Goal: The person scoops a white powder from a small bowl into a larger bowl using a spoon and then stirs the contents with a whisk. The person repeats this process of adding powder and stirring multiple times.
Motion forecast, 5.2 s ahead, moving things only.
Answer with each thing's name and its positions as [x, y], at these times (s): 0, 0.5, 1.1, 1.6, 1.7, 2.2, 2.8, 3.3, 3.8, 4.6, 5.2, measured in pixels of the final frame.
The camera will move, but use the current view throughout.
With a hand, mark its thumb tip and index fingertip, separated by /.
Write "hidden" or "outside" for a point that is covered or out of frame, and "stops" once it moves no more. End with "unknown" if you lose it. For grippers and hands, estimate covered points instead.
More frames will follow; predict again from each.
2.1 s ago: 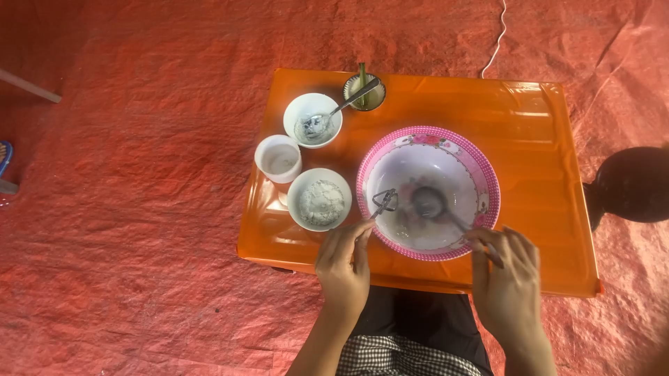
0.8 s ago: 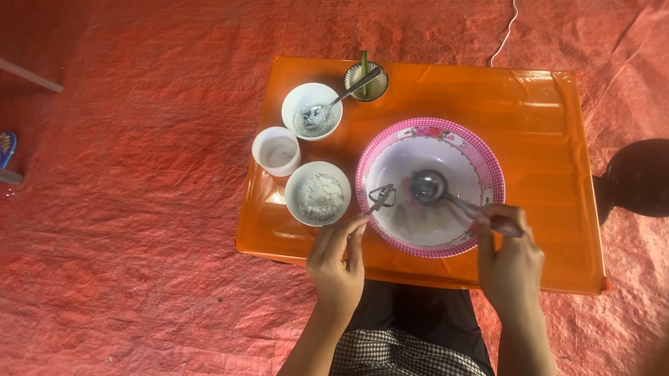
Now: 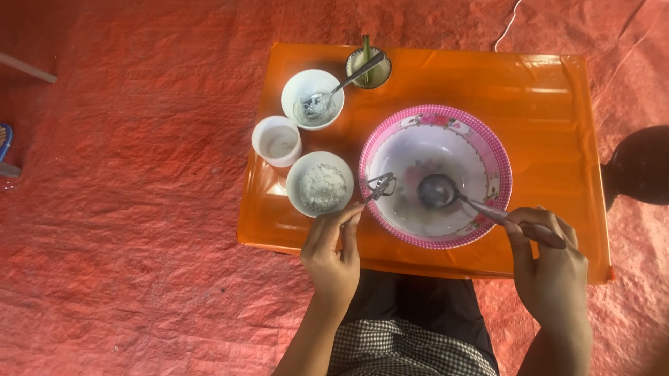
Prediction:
metal ladle: [483, 209] [448, 226] [444, 226] [485, 205] [484, 221] [472, 230] [453, 181] [462, 181] [459, 195] [467, 201] [469, 211]
small metal whisk: [372, 195] [375, 197] [371, 195] [373, 196] [370, 197] [373, 199] [387, 200] [394, 191] [397, 203] [405, 204] [402, 212]
left hand: [358, 214]/[359, 207] [360, 215]/[365, 208] [353, 214]/[356, 205] [353, 215]/[356, 207] [352, 215]/[355, 207] [359, 217]/[360, 207] [373, 216]/[376, 208] [383, 208]/[386, 197] [383, 216]/[382, 209] [382, 224]/[383, 216] [374, 238]/[365, 219]
right hand: [514, 227]/[509, 225] [474, 247]/[467, 242] [468, 251]/[464, 244] [502, 230]/[499, 227] [514, 240]/[511, 243] [491, 244]/[494, 240] [471, 197]/[476, 193] [483, 201]/[489, 195] [488, 223]/[481, 219] [491, 243]/[473, 237] [478, 254]/[469, 239]

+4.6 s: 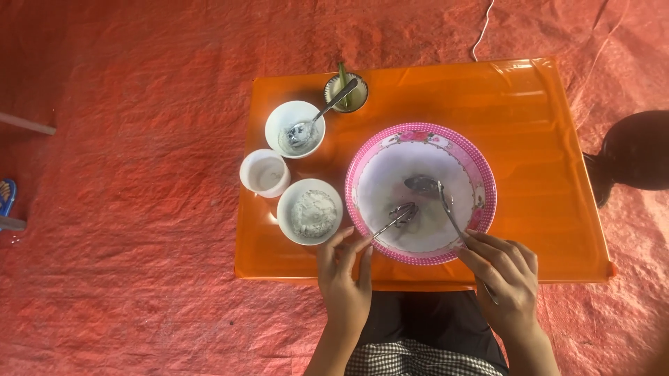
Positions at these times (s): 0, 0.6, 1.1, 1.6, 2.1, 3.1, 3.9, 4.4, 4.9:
metal ladle: [450, 214] [453, 223] [457, 227] [460, 218] [447, 219] [445, 211] [528, 190] [469, 209] [437, 222]
small white bowl of white powder: [309, 212] [309, 212] [309, 212] [309, 212] [308, 213] [301, 215] [382, 176] [399, 175] [394, 172]
left hand: [369, 246]/[369, 238] [362, 262]/[349, 245] [316, 274]/[281, 257] [309, 265]/[290, 250] [308, 239]/[293, 221] [302, 247]/[290, 219] [366, 211]/[354, 193] [386, 210]/[365, 182] [384, 206]/[362, 180]
right hand: [478, 254]/[459, 250] [468, 265]/[457, 251] [490, 279]/[459, 278] [494, 280]/[462, 276] [473, 263]/[454, 260] [478, 261]/[455, 257] [624, 256]/[563, 223] [500, 274]/[498, 266] [458, 283]/[460, 264]

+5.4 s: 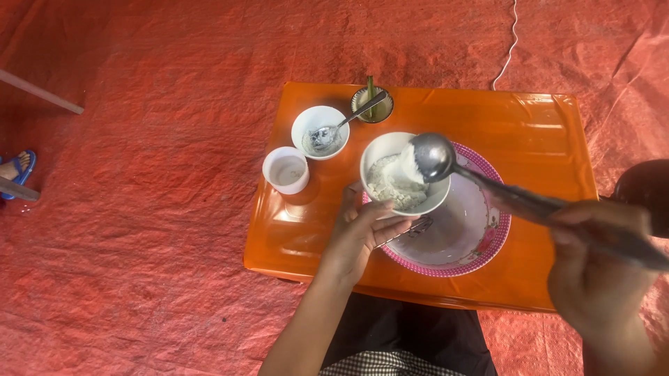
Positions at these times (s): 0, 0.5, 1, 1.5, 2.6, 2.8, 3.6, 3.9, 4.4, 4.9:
metal ladle: [517, 197] [530, 184] [485, 206] [478, 209] [477, 220] [481, 221] [488, 226] [461, 225] [464, 234] [473, 229]
small metal whisk: [409, 229] [409, 229] [409, 229] [409, 229] [400, 227] [402, 228] [380, 217] [380, 218] [378, 219] [381, 224]
small white bowl of white powder: [406, 173] [304, 181] [309, 214] [318, 213] stops
left hand: [390, 202]/[375, 180] [296, 213]/[289, 187] [309, 240]/[302, 219] [316, 237]/[311, 216] [383, 244]/[373, 241] [385, 243]/[377, 245] [368, 236]/[363, 237] [366, 236]/[361, 237] [363, 239]/[359, 240] [368, 239]/[363, 242]
right hand: [560, 224]/[560, 213] [572, 198]/[575, 197] [518, 215]/[523, 221] [509, 217]/[514, 222] [507, 237]/[508, 238] [514, 238]/[513, 241] [520, 243]/[515, 245] [482, 249]/[478, 244] [481, 259]/[478, 253] [490, 255]/[483, 248]

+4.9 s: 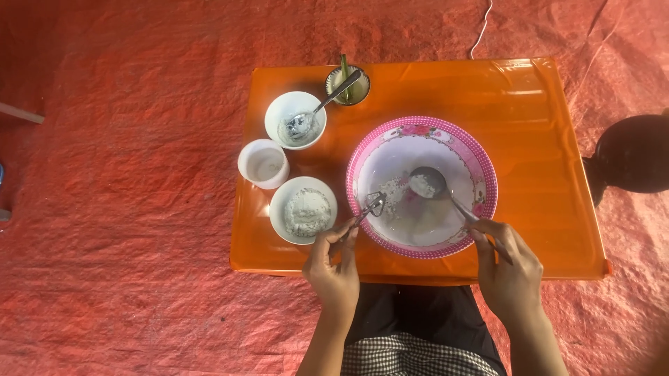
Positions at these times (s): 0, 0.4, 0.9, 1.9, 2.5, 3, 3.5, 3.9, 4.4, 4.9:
metal ladle: [460, 208] [445, 205] [447, 218] [473, 218] [464, 223] [457, 223] [469, 231] [458, 224] [445, 222] [455, 219]
small metal whisk: [365, 214] [367, 215] [369, 216] [374, 219] [376, 219] [377, 223] [381, 225] [380, 219] [378, 214] [383, 218]
left hand: [354, 231]/[348, 235] [358, 232]/[352, 233] [358, 235]/[353, 234] [364, 235]/[360, 236] [366, 237]/[362, 238] [370, 244]/[366, 246] [374, 245]/[371, 247] [369, 239]/[369, 240] [371, 236]/[372, 221] [374, 237]/[378, 223]
right hand: [479, 233]/[472, 227] [468, 229]/[457, 224] [464, 245]/[460, 238] [485, 249]/[474, 240] [480, 252]/[478, 250] [472, 253]/[470, 246] [487, 267]/[472, 243] [486, 266]/[472, 246] [468, 260]/[458, 236] [478, 258]/[466, 235]

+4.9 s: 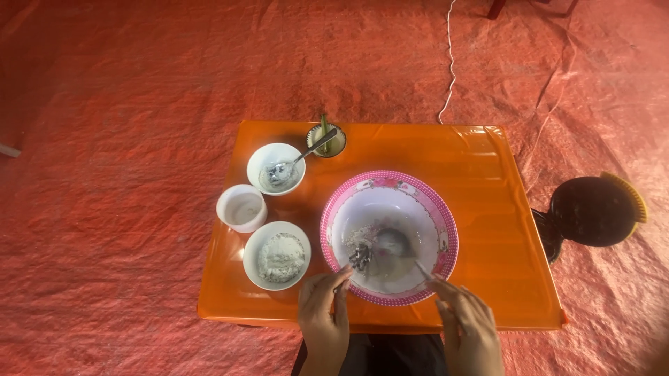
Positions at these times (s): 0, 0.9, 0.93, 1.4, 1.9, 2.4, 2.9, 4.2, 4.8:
metal ladle: [420, 267] [443, 267] [443, 268] [430, 267] [423, 276] [440, 257] [405, 252] [417, 265] [416, 271]
small metal whisk: [354, 264] [349, 272] [349, 271] [345, 270] [344, 276] [340, 275] [347, 274] stops
left hand: [344, 283]/[348, 269] [342, 287]/[344, 275] [342, 287]/[343, 274] [334, 288]/[338, 280] [335, 291]/[338, 282] [332, 291]/[334, 281] [335, 292]/[337, 284] [339, 294]/[343, 284] [345, 295]/[347, 285]
right hand: [441, 306]/[431, 283] [458, 296]/[449, 275] [461, 300]/[450, 278] [454, 297]/[442, 278] [447, 301]/[434, 283] [459, 281]/[451, 267] [428, 281]/[416, 265] [440, 289]/[429, 275] [442, 290]/[431, 279]

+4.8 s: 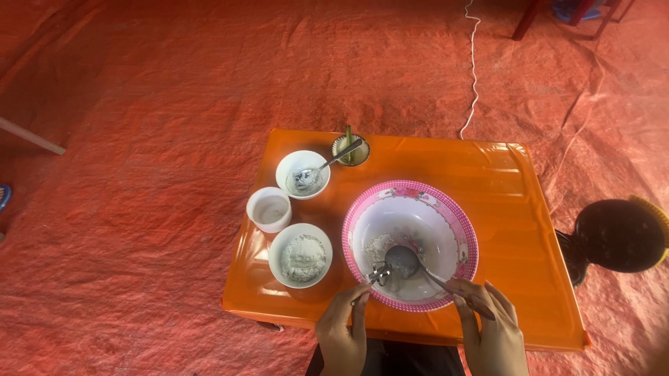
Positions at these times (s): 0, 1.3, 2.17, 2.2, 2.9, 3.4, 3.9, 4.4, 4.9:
metal ladle: [435, 280] [412, 267] [412, 257] [414, 256] [414, 269] [455, 273] [430, 256] [432, 282] [430, 267]
small metal whisk: [373, 279] [363, 271] [365, 275] [365, 275] [370, 275] [367, 271] [372, 262] [373, 251] [374, 243]
left hand: [366, 296]/[369, 286] [352, 292]/[356, 282] [355, 293]/[359, 286] [354, 294]/[359, 285] [359, 295]/[363, 285] [355, 292]/[361, 283] [363, 280]/[368, 271] [371, 263]/[373, 256] [371, 255]/[372, 251]
right hand: [461, 300]/[450, 289] [444, 292]/[430, 279] [437, 281]/[423, 268] [439, 280]/[426, 267] [439, 294]/[425, 279] [476, 303]/[467, 287] [453, 282]/[447, 267] [452, 297]/[448, 293] [447, 269]/[438, 272]

